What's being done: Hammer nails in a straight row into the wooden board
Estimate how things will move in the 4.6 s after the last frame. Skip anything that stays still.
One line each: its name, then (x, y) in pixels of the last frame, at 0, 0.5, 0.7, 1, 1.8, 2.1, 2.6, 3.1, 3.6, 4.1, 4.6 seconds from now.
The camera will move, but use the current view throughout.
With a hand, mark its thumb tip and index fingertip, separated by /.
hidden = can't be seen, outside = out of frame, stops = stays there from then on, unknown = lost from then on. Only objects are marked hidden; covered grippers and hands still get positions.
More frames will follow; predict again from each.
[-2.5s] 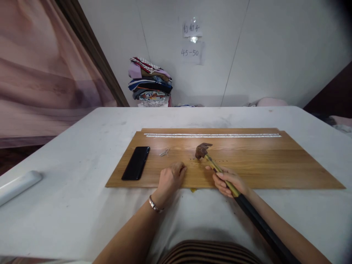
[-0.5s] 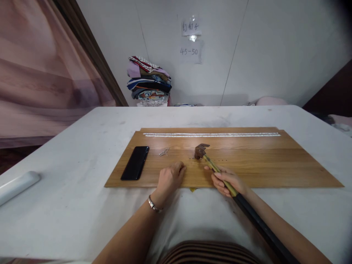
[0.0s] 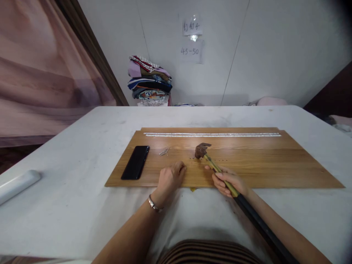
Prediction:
claw hammer with yellow and black handle: (234, 193) (235, 193) (234, 192) (234, 193) (235, 193) (234, 193) (234, 193) (236, 196) (235, 193) (241, 185) (241, 190)
right hand: (216, 174)/(205, 167) (216, 174)/(205, 167) (216, 174)/(205, 167) (216, 174)/(205, 167) (216, 174)/(205, 167) (216, 174)/(205, 167) (216, 175)/(204, 168) (216, 175)/(206, 170) (216, 176)/(205, 172) (220, 166)/(208, 161) (218, 172)/(206, 168)

